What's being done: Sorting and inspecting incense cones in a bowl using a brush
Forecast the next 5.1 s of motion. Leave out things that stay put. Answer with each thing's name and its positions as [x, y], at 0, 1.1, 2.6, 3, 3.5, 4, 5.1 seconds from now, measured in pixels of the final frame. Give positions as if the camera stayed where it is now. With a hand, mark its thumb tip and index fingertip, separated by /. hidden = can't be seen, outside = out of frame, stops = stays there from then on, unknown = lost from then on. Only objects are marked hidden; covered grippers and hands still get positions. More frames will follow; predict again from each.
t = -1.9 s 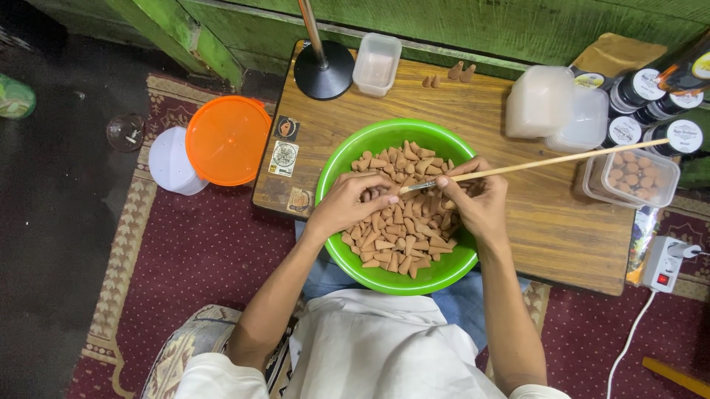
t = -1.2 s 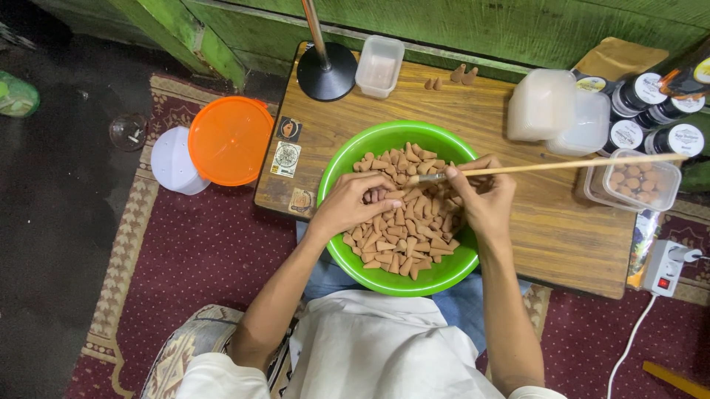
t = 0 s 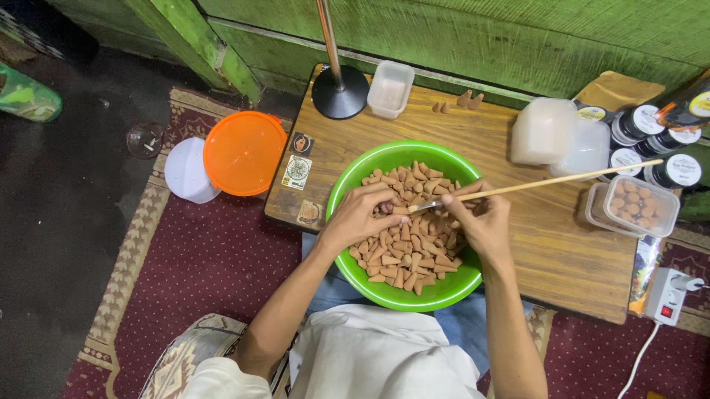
long wooden-handled paintbrush: [535, 185] [529, 188] [547, 217] [561, 226] [534, 220] [531, 215] [526, 179]
brown incense cone: [399, 211] [401, 212] [402, 211] [401, 209] [396, 203] [394, 199] [392, 196]
left hand: [402, 219]/[396, 208] [405, 216]/[411, 206] [398, 209]/[406, 197] [398, 206]/[404, 195] [392, 203]/[393, 193] [390, 197]/[387, 189] [389, 195]/[394, 193]
right hand: [441, 199]/[452, 195] [441, 203]/[450, 197] [434, 212]/[446, 205] [450, 195]/[462, 194] [430, 219]/[444, 212] [427, 224]/[439, 217] [433, 197]/[438, 191]

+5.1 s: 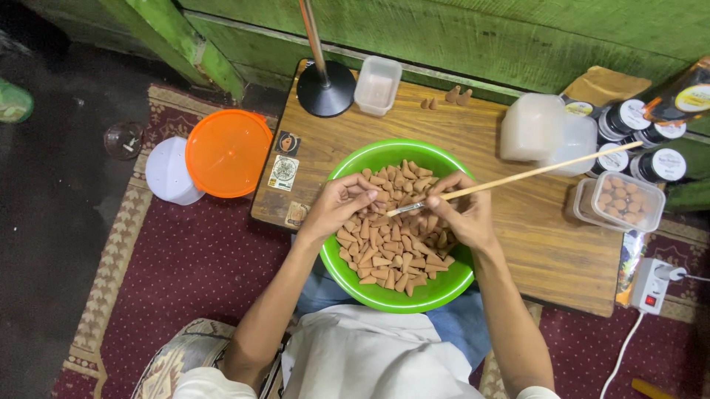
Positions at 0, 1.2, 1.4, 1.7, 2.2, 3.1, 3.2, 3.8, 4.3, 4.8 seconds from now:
long wooden-handled paintbrush: [515, 178] [516, 169] [529, 176] [550, 177] [510, 67] [443, 86] [444, 88] [450, 95] [466, 107] [623, 110]
brown incense cone: [380, 197] [383, 201] [384, 201] [379, 188] [392, 110] [418, 97] stops
left hand: [377, 197]/[382, 195] [384, 210]/[385, 190] [384, 213]/[383, 193] [376, 193]/[379, 183] [390, 118]/[391, 105] [415, 101]/[415, 99] [416, 106]/[415, 101] [415, 107]/[416, 101] [418, 105]/[421, 91] [520, 106]/[510, 99]
right hand: [421, 198]/[427, 191] [422, 186]/[425, 184] [428, 186]/[430, 184] [459, 163]/[453, 168] [502, 128]/[486, 129] [456, 126]/[460, 137] [456, 126]/[461, 139] [460, 134]/[463, 145] [475, 146]/[477, 159] [575, 150]/[563, 141]

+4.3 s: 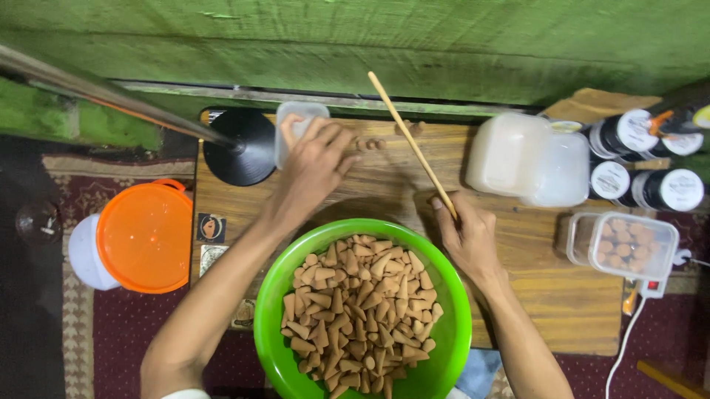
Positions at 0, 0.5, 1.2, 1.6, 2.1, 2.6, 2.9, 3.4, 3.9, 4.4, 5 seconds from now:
long wooden-handled paintbrush: [418, 153] [620, 166] [620, 161] [621, 183] [638, 206] [587, 298] [544, 292] [535, 285] [499, 294] [474, 310] [520, 352]
brown incense cone: hidden hidden hidden hidden hidden hidden hidden hidden [323, 327] [318, 345] [318, 350]
left hand: [358, 161]/[357, 143] [481, 201]/[469, 162] [523, 220]/[499, 167] [519, 198]/[496, 142] [516, 213]/[483, 143] [305, 291]/[305, 291] [311, 286]/[311, 281] [330, 318]/[330, 298] [331, 333]/[322, 314] [321, 351]/[311, 343] [319, 354]/[314, 343]
right hand: [437, 203]/[441, 219] [560, 225]/[543, 204] [556, 224]/[557, 191] [559, 238]/[560, 207] [555, 261]/[556, 232] [455, 290]/[438, 289] [420, 275]/[410, 277] [412, 271]/[402, 272] [395, 302]/[387, 300] [370, 327]/[365, 330] [387, 322]/[381, 322]

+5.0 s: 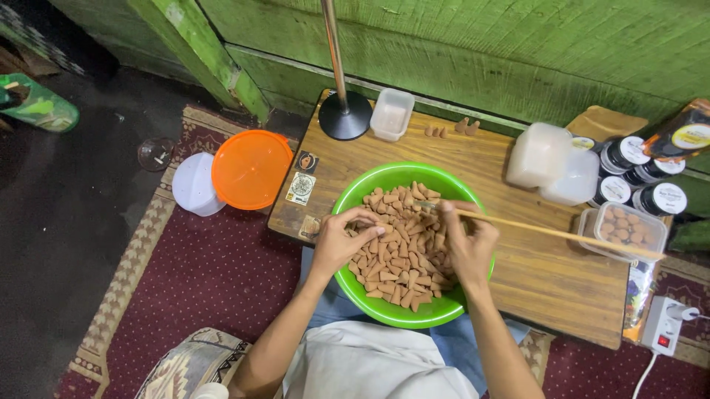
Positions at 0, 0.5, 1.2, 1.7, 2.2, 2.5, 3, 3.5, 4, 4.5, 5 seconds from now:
long wooden-handled paintbrush: [538, 229] [507, 217] [547, 210] [518, 191] [501, 179] [497, 179] [518, 184] [518, 184] [503, 182] [524, 185] [500, 180]
brown incense cone: [384, 227] [384, 231] [386, 216] [381, 204] [384, 212] [382, 211] [383, 212] stops
left hand: [384, 230]/[382, 222] [383, 231]/[382, 227] [385, 215]/[382, 218] [373, 200]/[372, 202] [390, 227]/[378, 190] [390, 230]/[382, 195] [392, 227]/[386, 201] [392, 226]/[388, 202] [396, 231]/[391, 196] [395, 228]/[394, 204] [395, 232]/[394, 198]
right hand: [443, 207]/[438, 208] [429, 217]/[427, 224] [445, 199]/[438, 202] [432, 185]/[418, 185] [425, 198]/[417, 201] [423, 199]/[418, 202] [442, 191]/[434, 193] [432, 195]/[427, 198] [427, 198]/[422, 202] [442, 189]/[435, 192] [425, 200]/[421, 203]

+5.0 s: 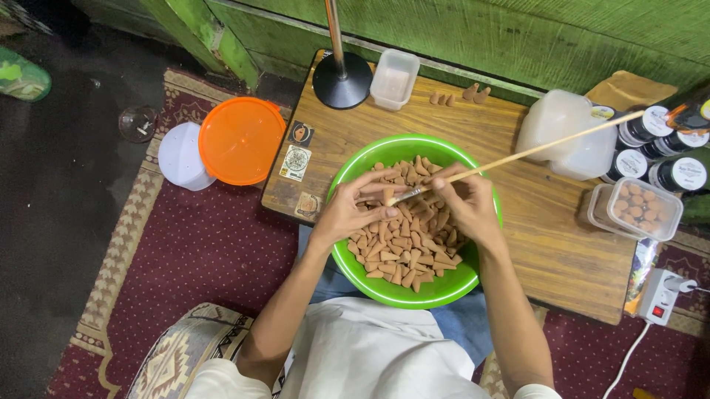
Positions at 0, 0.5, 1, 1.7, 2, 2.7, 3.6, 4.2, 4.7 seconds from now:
long wooden-handled paintbrush: [516, 157] [536, 159] [519, 156] [527, 158] [522, 156] [535, 157] [532, 157] [537, 157] [518, 157]
left hand: [399, 213]/[398, 176] [396, 208]/[394, 182] [395, 212]/[390, 182] [397, 219]/[394, 190] [395, 210]/[394, 189] [390, 194]/[395, 180] [398, 207]/[394, 173] [396, 204]/[395, 173] [396, 209]/[396, 180]
right hand: [432, 178]/[427, 181] [447, 169]/[439, 173] [431, 178]/[427, 180] [443, 169]/[435, 171] [439, 173]/[434, 174] [444, 167]/[436, 168] [442, 168]/[438, 168] [450, 163]/[443, 166] [430, 180]/[428, 180]

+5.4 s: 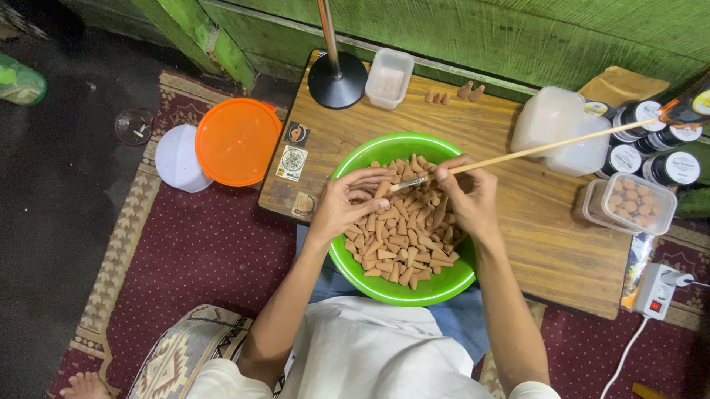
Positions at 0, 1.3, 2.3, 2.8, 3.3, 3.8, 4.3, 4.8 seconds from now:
long wooden-handled paintbrush: [526, 153] [512, 151] [514, 146] [532, 149] [520, 149] [518, 150] [544, 153] [530, 146]
left hand: [391, 206]/[389, 169] [378, 187]/[385, 187] [388, 198]/[386, 184] [386, 198]/[387, 187] [383, 191]/[388, 194] [383, 190]/[384, 205] [383, 190]/[386, 193] [385, 194]/[385, 182]
right hand: [433, 170]/[432, 171] [431, 175]/[432, 173] [428, 175]/[430, 173] [449, 162]/[447, 162] [431, 173]/[434, 170] [431, 176]/[432, 172] [450, 158]/[449, 158] [441, 164]/[441, 163]

